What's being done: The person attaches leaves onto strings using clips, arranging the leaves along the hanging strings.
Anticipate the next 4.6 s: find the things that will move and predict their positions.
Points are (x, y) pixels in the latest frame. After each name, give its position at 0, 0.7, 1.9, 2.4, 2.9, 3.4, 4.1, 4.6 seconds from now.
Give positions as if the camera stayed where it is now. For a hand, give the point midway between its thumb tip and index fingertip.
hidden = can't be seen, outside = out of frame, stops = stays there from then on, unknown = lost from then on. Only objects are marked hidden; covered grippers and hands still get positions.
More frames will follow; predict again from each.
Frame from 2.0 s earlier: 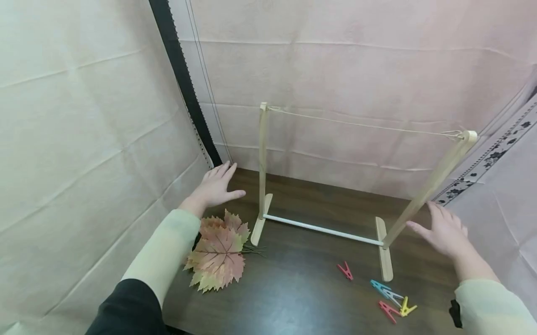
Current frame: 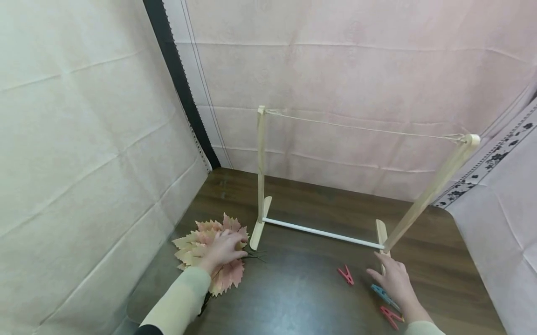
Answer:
orange maple leaf: (220, 262) (220, 262) (216, 259) (216, 259) (217, 259) (217, 260) (223, 260) (232, 259)
left hand: (245, 248) (246, 257) (243, 259) (241, 251) (242, 246) (242, 241) (240, 233) (240, 224)
right hand: (369, 262) (355, 270) (349, 272) (349, 271) (345, 271) (344, 269) (345, 267) (340, 268)

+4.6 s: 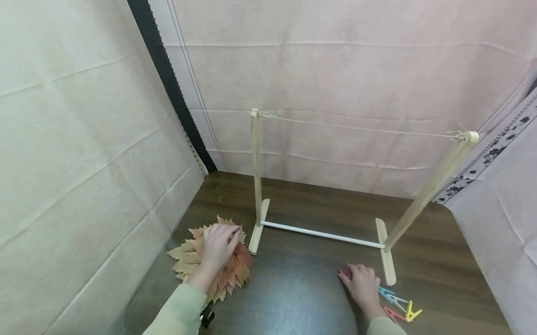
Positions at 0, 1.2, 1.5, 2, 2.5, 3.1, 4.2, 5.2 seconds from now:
orange maple leaf: (229, 267) (257, 226) (263, 219) (272, 218) (280, 218) (284, 209) (286, 194) (287, 177)
red clothespin: (344, 272) (346, 241) (350, 226) (351, 204) (347, 190) (342, 179) (325, 159) (316, 127)
left hand: (238, 230) (250, 199) (255, 191) (265, 185) (278, 182) (280, 177) (284, 156) (284, 136)
right hand: (340, 270) (339, 239) (343, 224) (345, 203) (341, 188) (335, 177) (322, 153) (314, 119)

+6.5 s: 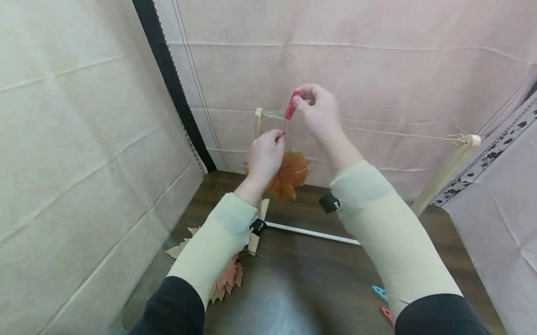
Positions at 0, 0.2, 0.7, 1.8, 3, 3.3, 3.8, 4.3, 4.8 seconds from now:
orange maple leaf: (285, 173) (284, 173) (282, 172) (281, 169) (270, 172) stops
red clothespin: (292, 105) (290, 107) (288, 105) (284, 113) stops
left hand: (284, 134) (283, 133) (282, 133) (281, 135) (282, 172) (277, 186) (265, 204) (253, 211) (245, 224)
right hand: (292, 96) (289, 98) (287, 96) (282, 104) (312, 150) (315, 175) (323, 204) (335, 219) (352, 235)

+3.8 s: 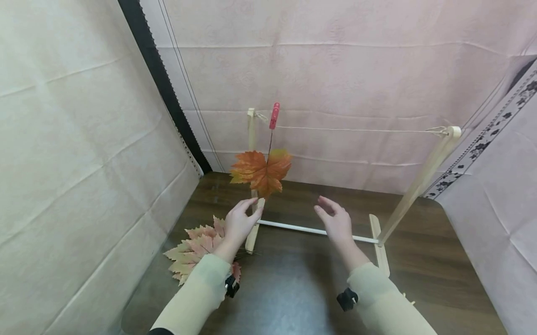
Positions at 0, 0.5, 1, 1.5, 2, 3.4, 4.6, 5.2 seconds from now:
orange maple leaf: (194, 254) (194, 254) (194, 254) (194, 254) (194, 254) (200, 258) (204, 261) (210, 259)
left hand: (258, 203) (248, 210) (241, 223) (234, 238) (231, 248) (234, 257) (227, 241) (219, 228)
right hand: (315, 200) (328, 215) (346, 230) (365, 251) (378, 267) (392, 284) (384, 289) (382, 288)

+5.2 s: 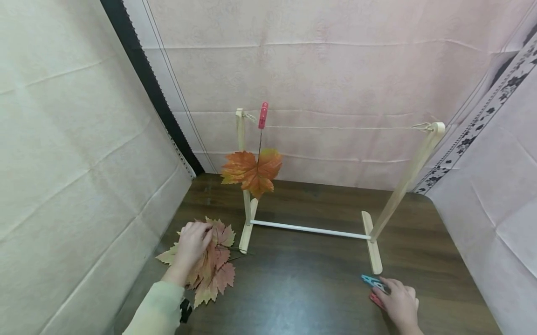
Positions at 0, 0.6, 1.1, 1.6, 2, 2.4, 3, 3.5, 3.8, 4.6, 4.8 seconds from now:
orange maple leaf: (201, 261) (202, 245) (218, 232) (236, 228) (252, 227) (270, 227) (278, 226) (277, 223) (277, 221) (285, 211) (286, 209)
blue clothespin: (372, 281) (372, 282) (372, 278) (372, 268) (372, 250) (366, 235) (359, 224) (361, 207) (362, 201) (350, 174) (346, 167)
left hand: (211, 229) (205, 223) (212, 215) (227, 210) (245, 207) (264, 206) (273, 202) (278, 199) (279, 197) (283, 181) (285, 177)
right hand: (375, 284) (375, 285) (375, 283) (377, 273) (377, 253) (371, 235) (365, 221) (366, 205) (367, 196) (355, 166) (347, 158)

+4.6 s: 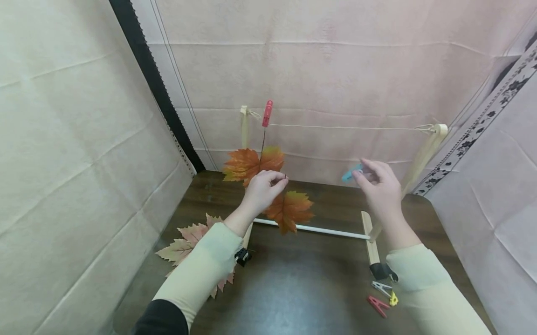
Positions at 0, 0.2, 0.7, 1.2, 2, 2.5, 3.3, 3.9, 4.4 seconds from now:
orange maple leaf: (287, 209) (289, 206) (288, 199) (291, 195) (292, 186) (291, 183) (290, 179) stops
blue clothespin: (352, 173) (348, 166) (346, 157) (339, 146) (323, 122) (313, 115) (297, 113) (292, 114) (290, 117)
left hand: (286, 180) (287, 176) (286, 167) (290, 161) (291, 147) (291, 143) (288, 141) stops
right hand: (357, 166) (350, 158) (348, 146) (338, 131) (320, 110) (310, 102) (297, 95) (289, 99) (287, 104)

